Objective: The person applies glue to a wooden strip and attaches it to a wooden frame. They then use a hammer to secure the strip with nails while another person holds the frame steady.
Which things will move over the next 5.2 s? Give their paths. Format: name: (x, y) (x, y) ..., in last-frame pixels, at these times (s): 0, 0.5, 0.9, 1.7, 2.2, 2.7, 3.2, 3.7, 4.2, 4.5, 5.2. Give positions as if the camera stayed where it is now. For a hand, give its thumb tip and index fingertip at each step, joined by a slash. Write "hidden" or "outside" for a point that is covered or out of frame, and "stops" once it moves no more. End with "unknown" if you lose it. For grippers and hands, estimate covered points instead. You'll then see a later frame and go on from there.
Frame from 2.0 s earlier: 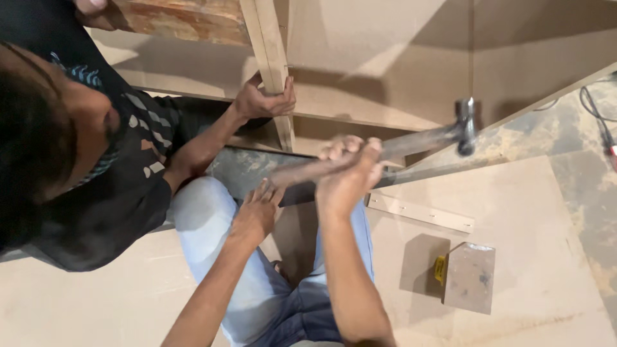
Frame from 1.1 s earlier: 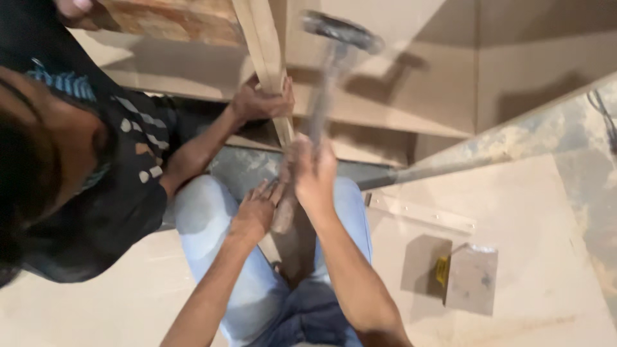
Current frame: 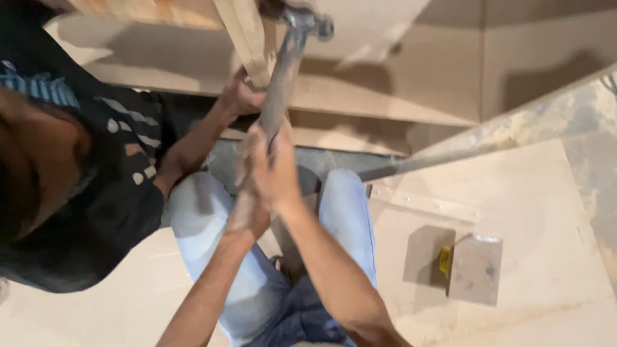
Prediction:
ball-peen hammer: (276, 101) (303, 109) (313, 124) (339, 125) (375, 151) (357, 156) (299, 128) (342, 125) (351, 148) (363, 148) (312, 136)
left hand: (273, 201)/(276, 167) (273, 204)/(272, 179) (271, 200)/(277, 183) (272, 203)/(282, 178) (269, 203)/(282, 179) (275, 198)/(279, 179) (246, 200)/(243, 172) (264, 190)/(265, 160) (264, 194)/(265, 166) (257, 201)/(255, 170) (260, 199)/(257, 170)
right hand: (278, 127)/(278, 123) (283, 131)/(280, 133) (297, 143)/(294, 150) (324, 145)/(318, 151) (342, 153)/(331, 156) (318, 145)/(312, 149) (293, 150)/(292, 153) (319, 137)/(314, 144) (309, 137)/(303, 142) (328, 146)/(324, 147) (297, 147)/(291, 150)

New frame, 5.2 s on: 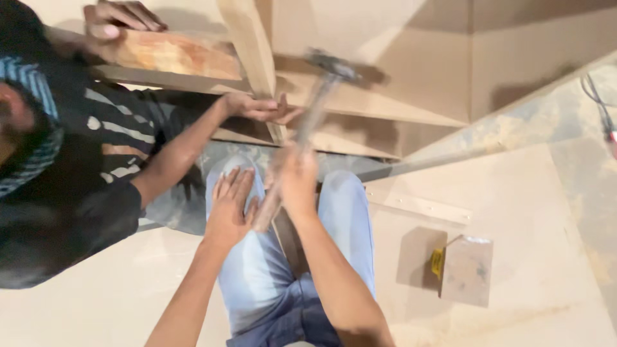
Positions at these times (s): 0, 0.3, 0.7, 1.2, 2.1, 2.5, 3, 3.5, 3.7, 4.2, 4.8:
ball-peen hammer: (305, 130) (269, 123) (357, 140) (308, 132) (349, 87) (361, 84) (368, 62) (368, 31) (367, 13) (331, 82) (328, 90)
left hand: (255, 193)/(252, 165) (252, 196)/(250, 167) (252, 200)/(253, 168) (249, 200)/(252, 171) (263, 149)/(248, 119) (285, 40)/outside (269, 42)/outside (273, 42)/outside (273, 42)/outside (268, 31)/outside (272, 33)/outside
right hand: (291, 141)/(285, 144) (269, 135)/(266, 134) (317, 139)/(311, 143) (291, 132)/(288, 131) (339, 87)/(348, 60) (338, 115)/(345, 96) (341, 62)/(349, 45) outside outside (325, 76)/(357, 32) (314, 122)/(314, 118)

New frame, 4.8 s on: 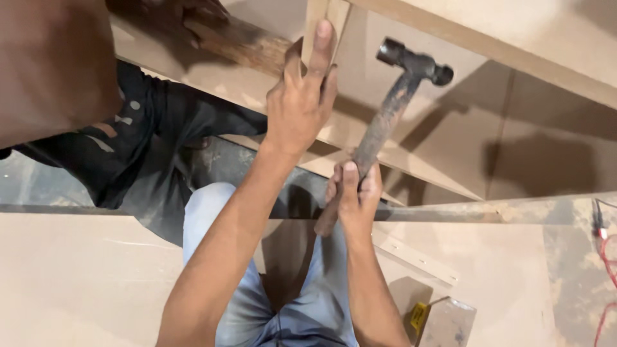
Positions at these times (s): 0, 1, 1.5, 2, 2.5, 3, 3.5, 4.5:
ball-peen hammer: (373, 141) (369, 178) (359, 139) (347, 115) (373, 121) (357, 108) (337, 89) (453, 179)
wooden strip with nails: (412, 256) (412, 256) (412, 256) (412, 256) (412, 256) (412, 256) (412, 256) (434, 251)
left hand: (334, 75)/(320, 31) (309, 155)/(307, 124) (308, 144)/(305, 126) (290, 168)/(301, 160) (304, 181)/(309, 163) (293, 179)/(294, 161) (291, 181)/(287, 171) (384, 239)/(383, 236)
right hand: (349, 167)/(348, 160) (353, 194)/(348, 190) (340, 149)/(332, 145) (332, 122)/(321, 121) (353, 132)/(340, 139) (346, 107)/(334, 119) (320, 101)/(316, 112) unknown

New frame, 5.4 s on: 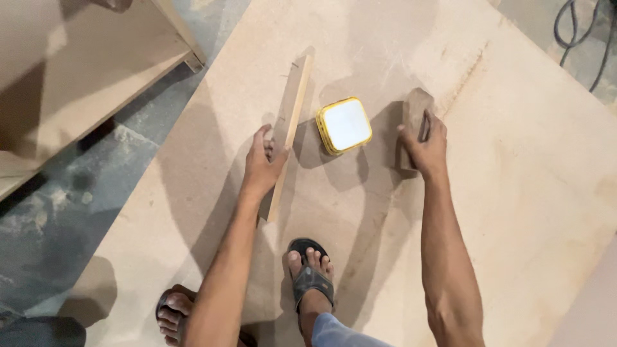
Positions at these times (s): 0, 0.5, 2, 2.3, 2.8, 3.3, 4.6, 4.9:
wooden strip with nails: (288, 135) (268, 146) (276, 136) (274, 139) (269, 140) (262, 135) (266, 121) (267, 125)
stained brown board with cut corner: (415, 127) (389, 127) stops
left hand: (286, 147)/(270, 125) (258, 148)/(277, 154) (266, 148)/(287, 145) (266, 149)/(288, 144) (262, 147)/(286, 137) (257, 145)/(282, 128) (257, 134)/(281, 137) (258, 135)/(281, 127)
right hand: (399, 125)/(429, 103) (304, 163)/(330, 119) (296, 75)/(291, 39) (295, 74)/(286, 42) (284, 106)/(275, 72) (274, 150)/(268, 112) (333, 170)/(340, 139) (303, 177)/(291, 146)

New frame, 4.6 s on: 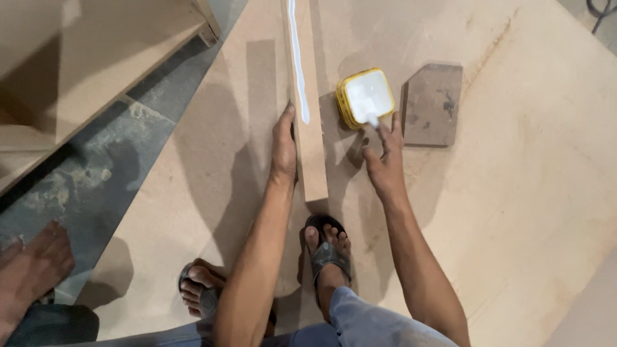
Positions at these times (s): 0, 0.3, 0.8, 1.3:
left hand: (289, 108)/(313, 111) (291, 109)/(313, 101) (286, 102)/(308, 94) (282, 93)/(306, 90)
right hand: (364, 148)/(374, 115) (338, 155)/(327, 122) (329, 171)/(314, 136) (353, 195)/(345, 165)

